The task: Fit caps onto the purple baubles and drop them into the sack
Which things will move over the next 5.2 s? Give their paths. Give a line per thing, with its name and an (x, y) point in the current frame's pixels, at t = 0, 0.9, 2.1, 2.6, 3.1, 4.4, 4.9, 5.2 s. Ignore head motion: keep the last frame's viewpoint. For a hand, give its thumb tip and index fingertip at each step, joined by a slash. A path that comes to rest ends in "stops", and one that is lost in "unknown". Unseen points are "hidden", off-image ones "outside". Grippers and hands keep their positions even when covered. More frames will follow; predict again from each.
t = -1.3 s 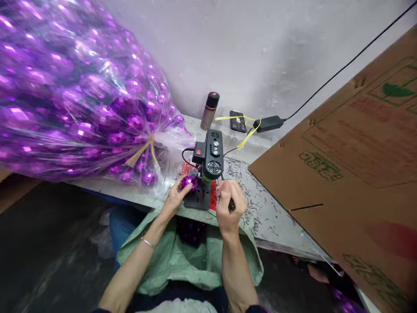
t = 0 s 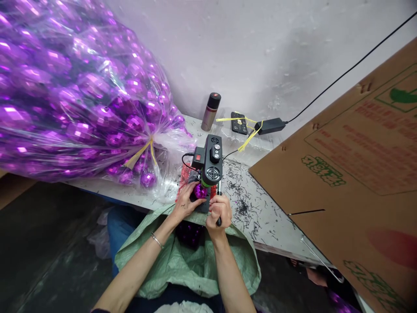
clear bag of purple baubles: (81, 101) (81, 101) (45, 80) (44, 75) hidden (68, 89) (95, 97) (95, 97)
left hand: (203, 197)/(199, 183) (205, 197)/(200, 182) (119, 156)/(108, 157) (72, 172)/(63, 171) unknown

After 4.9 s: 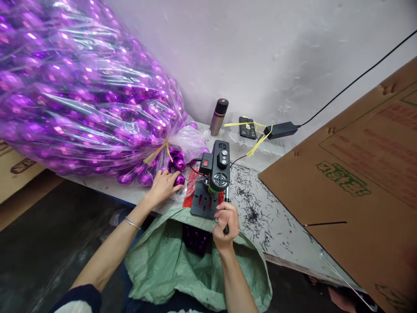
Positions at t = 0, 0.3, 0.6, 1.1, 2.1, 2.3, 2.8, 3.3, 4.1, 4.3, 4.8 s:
purple faceted bauble: (179, 180) (185, 180) (189, 201) (193, 196) (207, 197) (208, 197) (208, 197) (209, 197) (209, 196) (209, 196) (204, 227)
left hand: (182, 183)/(180, 174) (188, 187)/(187, 171) (192, 200)/(188, 188) (192, 192)/(189, 184) (209, 202)/(206, 188) (210, 203)/(205, 187) (211, 204)/(206, 189) (213, 205)/(206, 189) (211, 203)/(206, 188) (211, 202)/(206, 187) (202, 225)/(197, 201)

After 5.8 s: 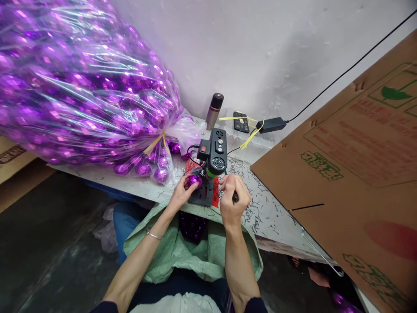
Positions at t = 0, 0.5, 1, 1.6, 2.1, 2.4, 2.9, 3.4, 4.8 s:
purple faceted bauble: (194, 181) (204, 186) (204, 186) (205, 186) (202, 190) (196, 216) hidden hidden hidden
purple faceted bauble: (175, 148) (175, 148) (175, 148) (175, 148) (175, 148) (175, 148) (189, 157) (197, 183) (205, 185)
black-handled press lever: (235, 197) (232, 202) (222, 209) (221, 209) (233, 199) (226, 205) (226, 206) (234, 197) (221, 209)
left hand: (197, 182)/(194, 175) (207, 192)/(202, 178) (207, 191)/(202, 178) (207, 192)/(203, 179) (205, 200)/(200, 184) (190, 179)/(192, 168) (190, 162)/(189, 154) (201, 188)/(196, 178) (205, 192)/(200, 181)
right hand: (229, 179)/(221, 192) (227, 186)/(218, 194) (220, 197)/(211, 201) (220, 198)/(212, 203) (227, 186)/(219, 198) (224, 191)/(214, 200) (224, 191)/(215, 201) (230, 179)/(221, 192) (219, 198)/(211, 201)

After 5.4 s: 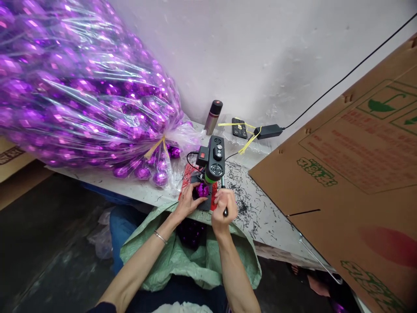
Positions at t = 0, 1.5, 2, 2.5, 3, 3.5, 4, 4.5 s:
purple faceted bauble: (175, 152) (196, 184) (203, 187) (204, 187) (203, 187) (203, 189) (200, 224) hidden
black-handled press lever: (225, 210) (233, 201) (230, 205) (220, 213) (220, 214) (219, 215) (226, 209) (224, 211)
left hand: (203, 197)/(199, 185) (198, 189)/(193, 178) (204, 195)/(199, 182) (203, 197)/(199, 183) (203, 197)/(199, 183) (204, 196)/(199, 183) (188, 203)/(184, 184) (173, 168)/(163, 159)
right hand: (222, 195)/(214, 204) (229, 184)/(219, 197) (226, 189)/(217, 199) (218, 201)/(210, 205) (219, 203)/(210, 207) (220, 201)/(211, 207) (223, 194)/(214, 204) (221, 196)/(213, 205)

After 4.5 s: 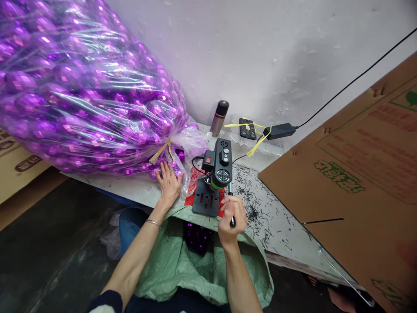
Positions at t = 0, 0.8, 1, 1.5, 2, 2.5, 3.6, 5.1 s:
purple faceted bauble: hidden (177, 175) (182, 177) (196, 188) (208, 193) (209, 193) (210, 194) hidden
clear bag of purple baubles: (94, 96) (115, 107) stops
black-handled press lever: (233, 221) (231, 220) (232, 220) (243, 211) (240, 214) (228, 222) (234, 220) (238, 217)
left hand: (179, 172)/(170, 162) (183, 179)/(176, 169) (187, 182)/(182, 169) (193, 183)/(195, 180) (211, 199)/(205, 185) (212, 200)/(207, 186) (213, 200)/(207, 186) (196, 194)/(191, 183)
right hand: (230, 204)/(221, 214) (229, 205)/(219, 213) (230, 204)/(220, 214) (236, 191)/(228, 206) (235, 195)/(226, 208) (227, 207)/(218, 213) (231, 204)/(221, 212) (233, 199)/(224, 211)

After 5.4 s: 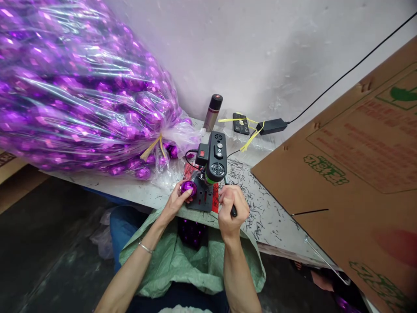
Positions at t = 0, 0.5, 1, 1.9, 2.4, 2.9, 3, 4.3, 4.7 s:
purple faceted bauble: (188, 190) (194, 186) (196, 187) (195, 186) (196, 186) (196, 186) (196, 186) (184, 188) (195, 190)
left hand: (191, 189)/(189, 181) (200, 192)/(194, 176) (201, 193)/(196, 177) (202, 192)/(196, 177) (202, 192)/(196, 176) (202, 192)/(196, 176) (202, 192)/(196, 176) (181, 185)/(185, 185) (199, 192)/(193, 182)

